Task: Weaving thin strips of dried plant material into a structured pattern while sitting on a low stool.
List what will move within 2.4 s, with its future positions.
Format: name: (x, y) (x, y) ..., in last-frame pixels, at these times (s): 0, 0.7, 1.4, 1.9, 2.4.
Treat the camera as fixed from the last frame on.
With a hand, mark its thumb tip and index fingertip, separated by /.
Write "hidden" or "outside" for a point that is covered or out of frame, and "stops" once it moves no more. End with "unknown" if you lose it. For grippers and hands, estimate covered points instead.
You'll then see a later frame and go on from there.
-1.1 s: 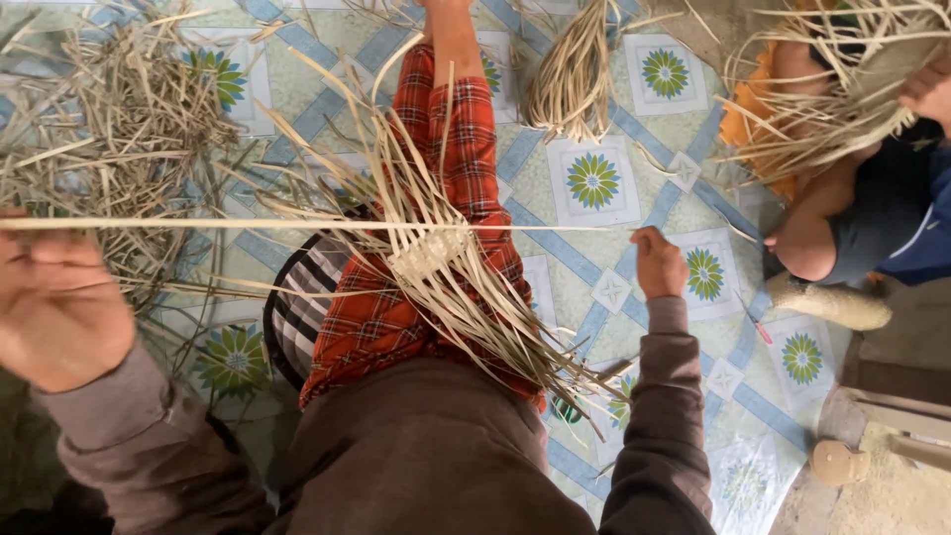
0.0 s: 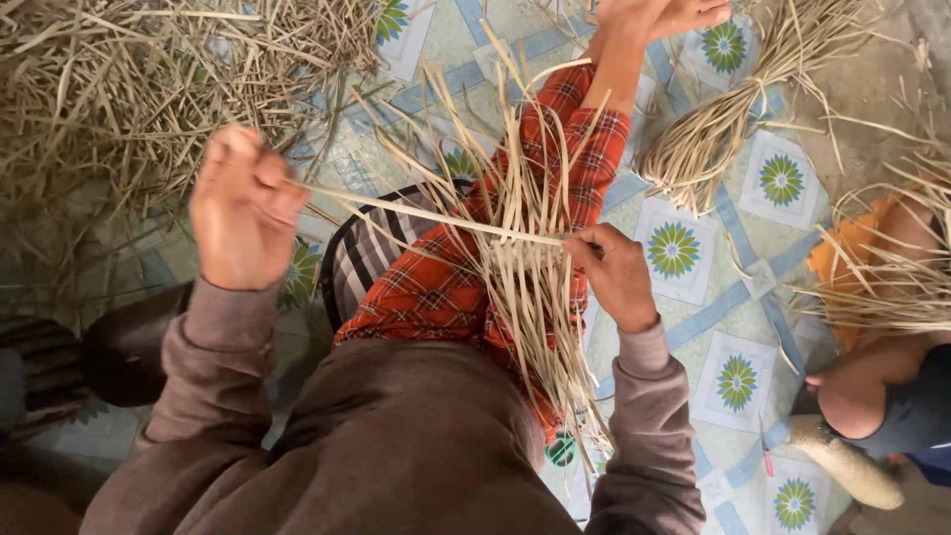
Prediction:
long dried plant strip: (416, 213) (399, 227) (414, 244) (542, 227) (569, 239)
left hand: (244, 142)/(255, 142) (526, 217)/(500, 217) (527, 238)/(507, 248) (505, 231)/(487, 222) (511, 240)/(473, 250)
right hand: (567, 240)/(567, 246) (552, 232)/(555, 234) (540, 235)/(546, 236) (661, 214)/(679, 209) (851, 234)/(847, 236)

